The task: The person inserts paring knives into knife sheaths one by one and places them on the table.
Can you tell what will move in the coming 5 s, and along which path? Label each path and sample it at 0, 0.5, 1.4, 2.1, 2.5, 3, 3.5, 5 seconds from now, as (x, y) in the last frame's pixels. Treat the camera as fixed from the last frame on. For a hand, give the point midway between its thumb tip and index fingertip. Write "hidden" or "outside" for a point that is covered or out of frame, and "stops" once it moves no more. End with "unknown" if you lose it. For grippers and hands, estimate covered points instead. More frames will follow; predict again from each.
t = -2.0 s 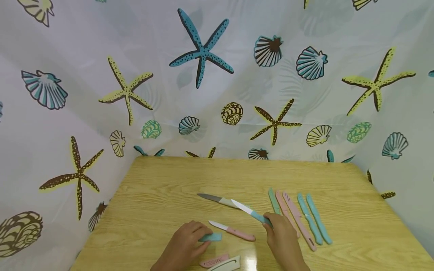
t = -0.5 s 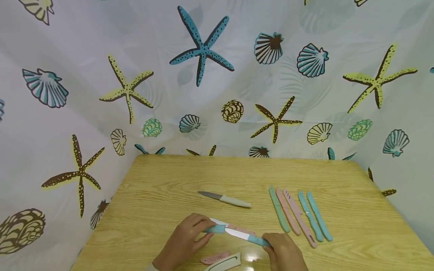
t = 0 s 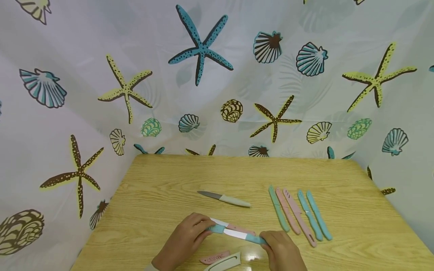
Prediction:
blue-handled paring knife: (247, 237) (240, 240) (235, 241) (312, 212) (331, 215) (331, 218) (330, 219) (332, 221)
blue knife sheath: (212, 228) (218, 234) (222, 236) (300, 194) (322, 200) (322, 204) stops
pink knife sheath: (215, 257) (215, 257) (215, 257) (215, 257) (215, 257) (215, 257) (216, 256) (218, 243)
left hand: (215, 224) (220, 227) (223, 229) (212, 235) (210, 240) (213, 248) (217, 248) (218, 239)
right hand: (260, 237) (252, 239) (243, 242) (311, 216) (330, 221) (331, 225) (331, 220) (277, 232)

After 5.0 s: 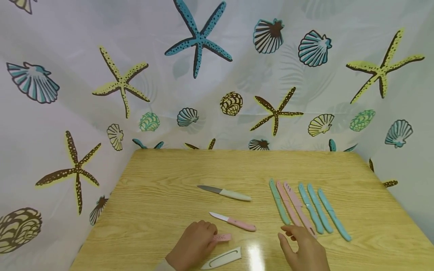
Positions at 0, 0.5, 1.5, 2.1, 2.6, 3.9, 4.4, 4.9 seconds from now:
pink-handled paring knife: (232, 221) (232, 221) (232, 221) (232, 222) (232, 219) (239, 217) (238, 227) (241, 232)
pink knife sheath: (218, 238) (214, 221) (217, 227) (217, 231) (219, 233) (217, 231) stops
left hand: (218, 234) (214, 218) (216, 223) stops
right hand: (277, 227) (266, 227) (247, 219) (234, 216) (237, 216) (243, 216) (242, 226) (244, 229)

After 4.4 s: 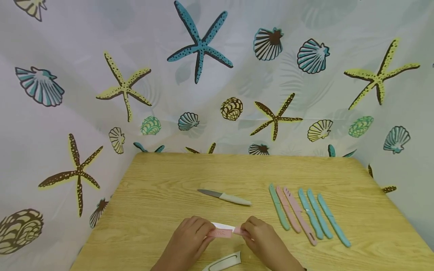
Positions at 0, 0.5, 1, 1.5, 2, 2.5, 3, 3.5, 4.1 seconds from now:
pink-handled paring knife: (237, 230) (241, 235) (249, 238) (253, 240) (252, 241) (251, 241) (249, 242) (246, 241) (243, 240)
right hand: (242, 229) (244, 233) (252, 237) (256, 238) (255, 239) (253, 239) (253, 239) (249, 238) (245, 237)

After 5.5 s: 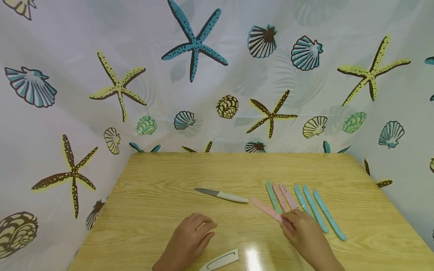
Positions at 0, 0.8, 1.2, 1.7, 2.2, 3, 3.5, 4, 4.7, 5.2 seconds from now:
pink-handled paring knife: (275, 216) (339, 210) (339, 214) (340, 214) (342, 217) stops
pink knife sheath: (260, 205) (328, 195) (329, 201) stops
cream knife sheath: (220, 260) (220, 260) (220, 260) (220, 260) (220, 260) (223, 260) (223, 255) (223, 256) (223, 256) (220, 249)
left hand: (218, 225) (220, 236) (220, 238) (222, 238) (226, 241) (225, 254) (223, 251) (222, 246) (223, 253) (220, 246)
right hand: (280, 218) (339, 214) (339, 219) (338, 216) (321, 211) (296, 230) (287, 232) (285, 234) (283, 234) (279, 232)

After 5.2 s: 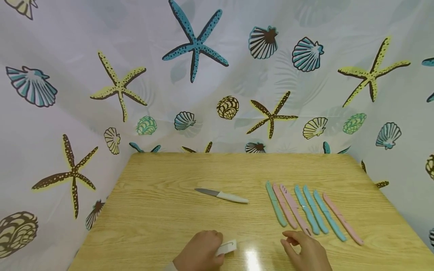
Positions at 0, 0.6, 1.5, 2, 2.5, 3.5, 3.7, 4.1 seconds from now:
cream-handled paring knife: (221, 195) (221, 195) (221, 195) (221, 196) (222, 195) (223, 195) (226, 194) (232, 202)
cream knife sheath: (220, 250) (206, 234) (200, 236) (199, 235) (199, 237) (199, 233) (201, 232) (202, 228)
left hand: (220, 247) (209, 230) (203, 231) (203, 231) (204, 232) (203, 229) (204, 228) (205, 225)
right hand: (279, 233) (261, 215) (233, 196) (229, 194) (227, 195) (228, 195) (230, 195) (238, 203)

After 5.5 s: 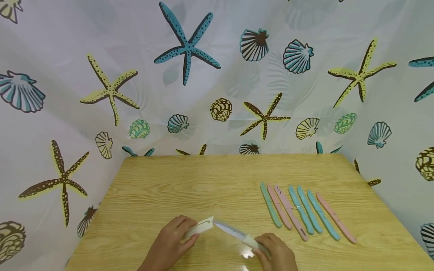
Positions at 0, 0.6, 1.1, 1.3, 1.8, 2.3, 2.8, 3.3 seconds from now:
cream-handled paring knife: (248, 240) (249, 240) (246, 240) (245, 239) (239, 241) (235, 243) stops
cream knife sheath: (197, 229) (198, 229) (205, 234) (205, 234) (209, 238) (209, 239) (210, 240) (213, 239)
left hand: (200, 225) (200, 226) (207, 232) (207, 232) (211, 235) stops
right hand: (252, 241) (255, 240) (253, 237) (251, 237) (245, 237) (241, 237) stops

